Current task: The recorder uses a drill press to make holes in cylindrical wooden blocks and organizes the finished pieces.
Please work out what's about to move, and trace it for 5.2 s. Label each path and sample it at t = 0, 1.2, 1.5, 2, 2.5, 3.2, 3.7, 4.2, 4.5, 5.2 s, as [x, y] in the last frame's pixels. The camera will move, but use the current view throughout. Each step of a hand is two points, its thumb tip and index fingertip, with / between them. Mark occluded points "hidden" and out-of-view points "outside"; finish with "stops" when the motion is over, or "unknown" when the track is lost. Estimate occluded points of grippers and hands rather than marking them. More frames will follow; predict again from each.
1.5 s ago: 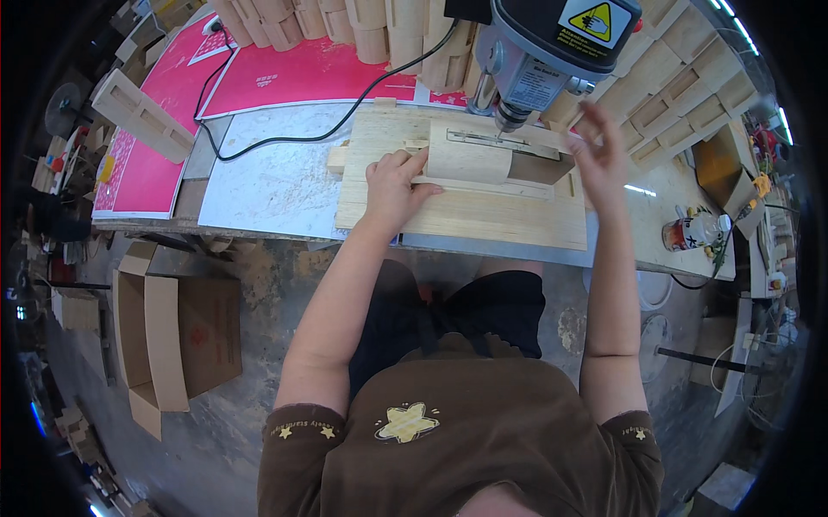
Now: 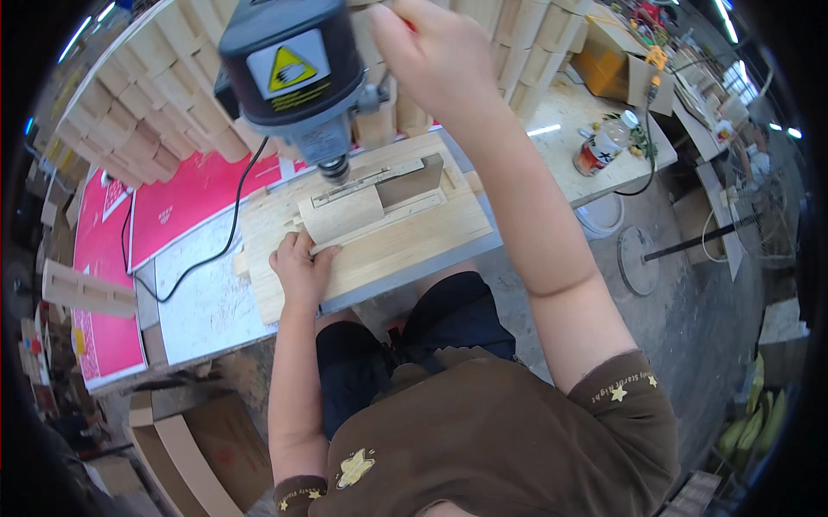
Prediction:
cylindrical wooden block: [342, 212] [375, 194] [376, 195] [375, 204] [197, 288] [129, 335] [33, 251] [39, 253] stops
wooden drilling jig with metal guide: [395, 194] [422, 182] [421, 180] [419, 191] [385, 294] [319, 337] [284, 344] [275, 332] [271, 337] [247, 336]
drill press feed lever with red knob: [387, 71] [410, 123] [394, 34] stops
left hand: [335, 249]/[320, 231] [358, 240]/[336, 209] [360, 240]/[335, 207] [353, 239]/[330, 217] [164, 315]/[165, 305] [122, 348]/[109, 348] unknown
right hand: [384, 20]/[392, 37] [423, 152]/[415, 149] outside/[396, 3] [439, 192]/[433, 168] [441, 244]/[438, 230] [371, 309]/[359, 294] [325, 324]/[312, 310] [314, 321]/[301, 304] [309, 321]/[296, 306] [281, 318]/[267, 305]

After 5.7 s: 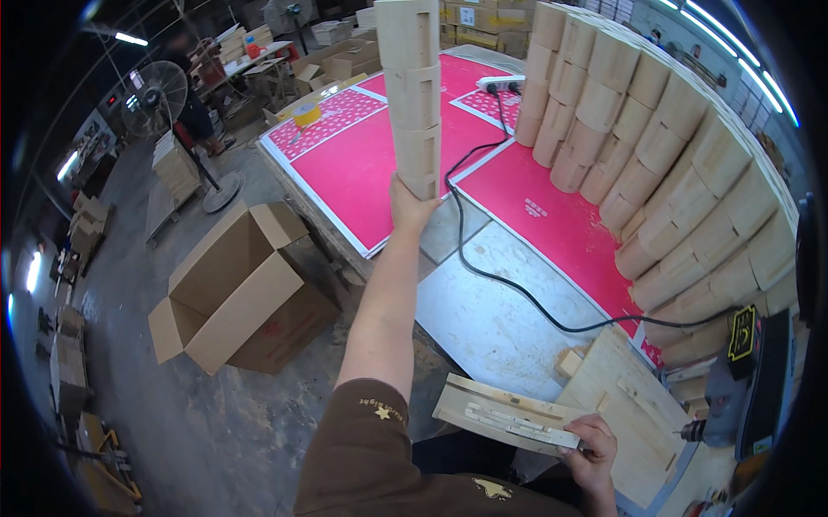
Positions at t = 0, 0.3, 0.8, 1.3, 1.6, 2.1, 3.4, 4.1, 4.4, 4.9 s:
cylindrical wooden block: [408, 34] [410, 34] [395, 35] [383, 40] [384, 26] [384, 26] hidden hidden hidden hidden
wooden drilling jig with metal guide: [510, 417] [503, 413] [504, 411] [503, 365] [480, 343] [607, 425] hidden hidden hidden [664, 442]
short stack of cylindrical wooden blocks: [417, 132] [417, 128] [405, 119] [402, 115] [402, 122] [402, 122] hidden hidden hidden hidden
left hand: [439, 199]/[396, 168] [435, 196]/[399, 170] [427, 183]/[395, 162] [421, 177]/[384, 159] [415, 196]/[382, 176] [377, 220]/[369, 206] [646, 516]/[674, 496] [645, 515]/[671, 498] stops
right hand: [556, 446]/[567, 431] [549, 440]/[560, 424] [548, 438]/[559, 421] [550, 394]/[561, 377] [525, 370]/[535, 354] [572, 459]/[593, 435] unknown

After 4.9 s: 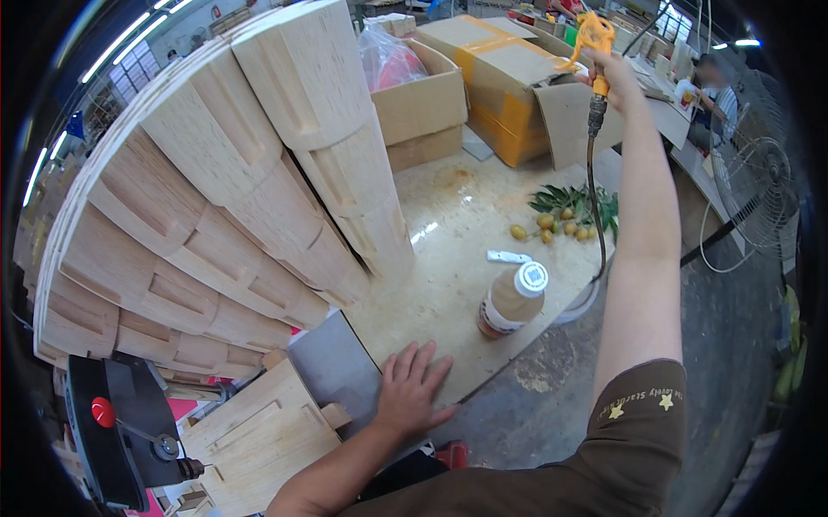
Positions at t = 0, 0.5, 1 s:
orange air blow gun with hose: [595, 36] [635, 202] [578, 194]
right hand: [587, 51]/[589, 56] [624, 234]/[575, 190] [568, 220]/[580, 221]

